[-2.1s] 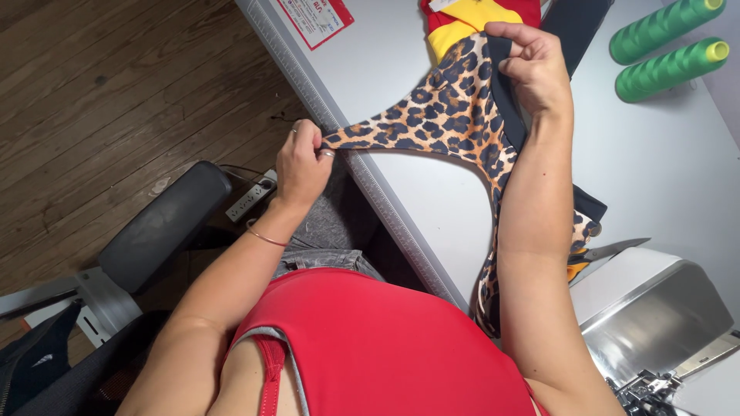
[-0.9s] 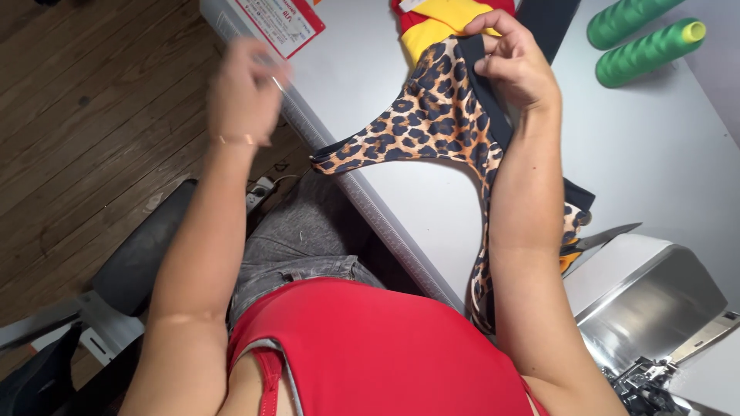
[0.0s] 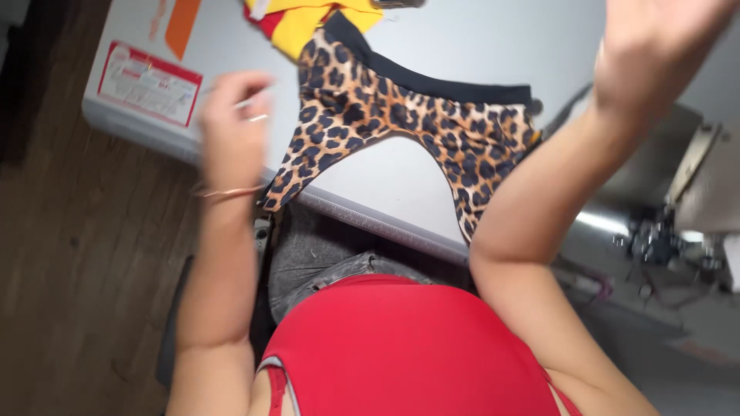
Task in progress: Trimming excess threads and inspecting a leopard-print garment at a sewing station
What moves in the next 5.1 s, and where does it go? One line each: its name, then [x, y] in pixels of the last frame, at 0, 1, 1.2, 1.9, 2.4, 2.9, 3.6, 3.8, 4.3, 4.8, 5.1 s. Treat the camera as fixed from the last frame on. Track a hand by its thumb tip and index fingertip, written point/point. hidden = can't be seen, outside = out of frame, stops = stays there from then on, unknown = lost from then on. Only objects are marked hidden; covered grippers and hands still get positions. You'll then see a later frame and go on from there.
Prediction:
leopard-print garment: [399, 116] [399, 116] [410, 103] [410, 113] [427, 95] [432, 66] [439, 47] [435, 40] stops
orange-handled scissors: [546, 131] [546, 131] [546, 131] [546, 131] [530, 157] [518, 168] [551, 92] [553, 64] [539, 60] [540, 72] [542, 76]
left hand: [267, 110]/[273, 93] [366, 91]/[374, 66] [466, 45]/[453, 29] [477, 90]/[458, 91] [473, 71]/[483, 65] [487, 23]/[485, 16] [494, 2]/outside [496, 1]/[490, 4] [502, 11]/[492, 12] [498, 8]/[483, 5] [503, 4]/[484, 2]

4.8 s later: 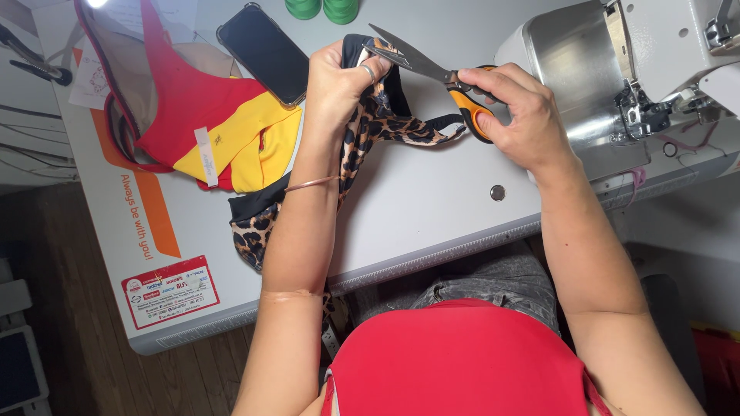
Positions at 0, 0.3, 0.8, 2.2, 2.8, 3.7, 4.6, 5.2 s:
leopard-print garment: [364, 125] [365, 124] [361, 132] [384, 166] [391, 173] [403, 167] [370, 203] [343, 198]
left hand: [386, 62]/[374, 70] [388, 59]/[373, 68] [361, 42]/[358, 64] [381, 85]/[390, 87] [424, 104]/[419, 128] [402, 80]/[427, 92] [260, 122]/[260, 114] [206, 226]/[212, 223]
right hand: [485, 114]/[464, 75] [488, 112]/[467, 76] [466, 90]/[459, 71] [494, 257]/[490, 253] [488, 250]/[483, 243] [502, 252]/[499, 246] [478, 147]/[473, 139] [389, 111]/[406, 108]

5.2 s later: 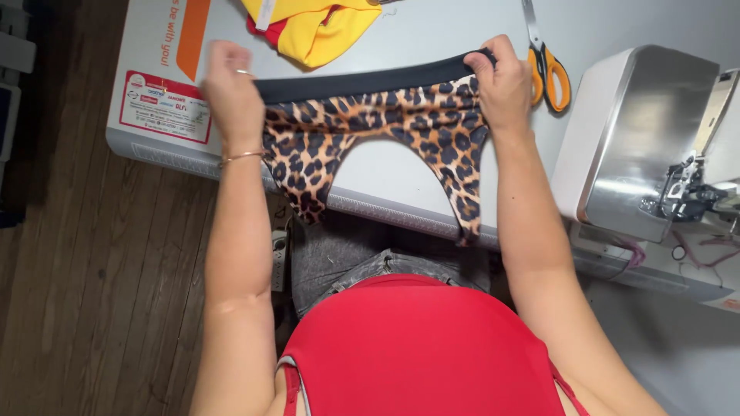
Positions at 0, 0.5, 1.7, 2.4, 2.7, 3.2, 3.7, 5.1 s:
leopard-print garment: [376, 110] [378, 97] [367, 85] [377, 87] [386, 87] [386, 87] [374, 84] [401, 80]
left hand: [238, 56]/[245, 58] [257, 23]/[267, 37] [256, 75]/[250, 70] [258, 70]/[253, 84] [268, 120]/[262, 106] [485, 132]/[489, 129] [462, 157]/[465, 149] [390, 19]/[392, 13]
right hand: [466, 52]/[481, 62] [473, 20]/[481, 18] [516, 13]/outside [445, 155]/[443, 138] [472, 206]/[467, 198] [498, 203]/[523, 158] [481, 202]/[489, 170] [496, 187]/[505, 162]

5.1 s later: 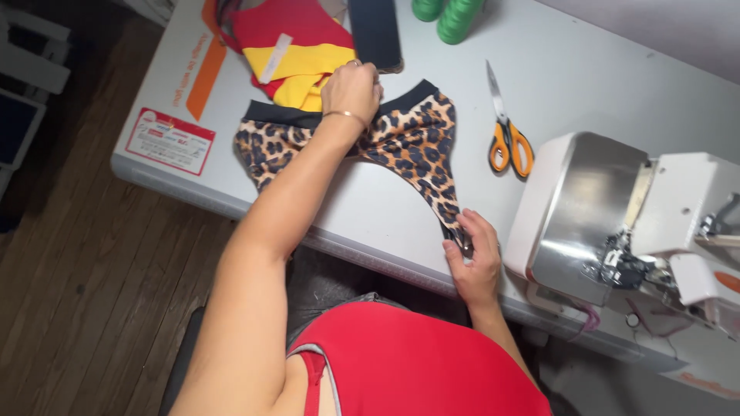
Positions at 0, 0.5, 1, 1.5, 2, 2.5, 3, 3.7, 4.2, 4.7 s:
leopard-print garment: [376, 136] [354, 137] [344, 134] [346, 138] [342, 142] [345, 138] [345, 129] [346, 134] [368, 180] [361, 175]
left hand: [370, 86]/[373, 81] [464, 71]/[460, 70] [427, 137]/[418, 86] [258, 177]/[251, 154] [241, 173]/[237, 153] [264, 103]/[255, 113] [244, 99]/[250, 121] [240, 119]/[232, 136] [317, 142]/[315, 129] [331, 180]/[326, 141]
right hand: [449, 239]/[459, 217] [447, 242]/[456, 221] [441, 243]/[446, 221] [438, 241]/[435, 227] [449, 224]/[443, 222] [435, 81]/[449, 74] [451, 78]/[451, 90] [454, 86]/[453, 101] [436, 144]/[441, 128] [380, 197]/[395, 156]

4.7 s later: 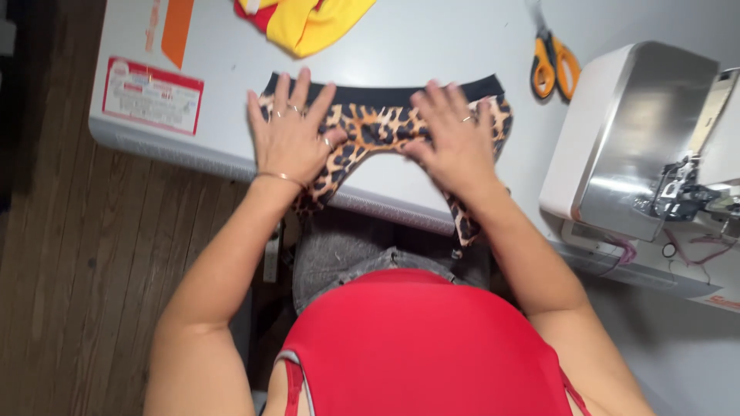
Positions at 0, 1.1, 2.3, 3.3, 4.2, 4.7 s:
leopard-print garment: [379, 124] [381, 127] [427, 126] [437, 94] [426, 108] [436, 100]
left hand: [345, 133]/[334, 86] [372, 145]/[363, 99] unknown
right hand: [402, 146]/[415, 97] [390, 148]/[399, 100] [471, 196]/[464, 180] [426, 101]/[474, 52] [422, 90]/[459, 30] [419, 131]/[444, 81]

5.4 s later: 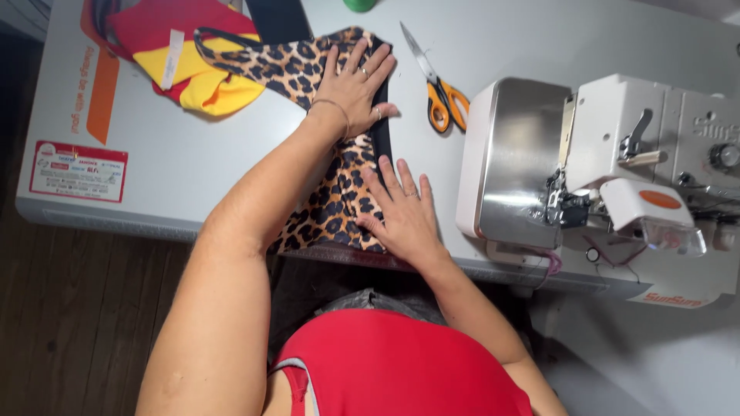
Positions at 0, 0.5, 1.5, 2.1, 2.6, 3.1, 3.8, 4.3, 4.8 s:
leopard-print garment: [353, 150] [354, 149] [353, 109] [337, 133] [332, 131] [324, 142] [321, 145] [325, 141] [319, 149]
left hand: [399, 106]/[394, 55] [381, 91]/[388, 55] [359, 150]/[345, 104] [329, 136]/[330, 95] [348, 194]/[352, 167] [365, 276]/[353, 212] [357, 291]/[360, 234] [365, 294]/[358, 239] [337, 274]/[344, 241]
right hand: [356, 219]/[366, 170] [403, 228]/[391, 212] [335, 117]/[369, 72] [364, 121]/[383, 85] [345, 161]/[351, 157] [352, 109]/[364, 92] [334, 139]/[356, 112] [364, 77]/[382, 74] [391, 97]/[396, 84]

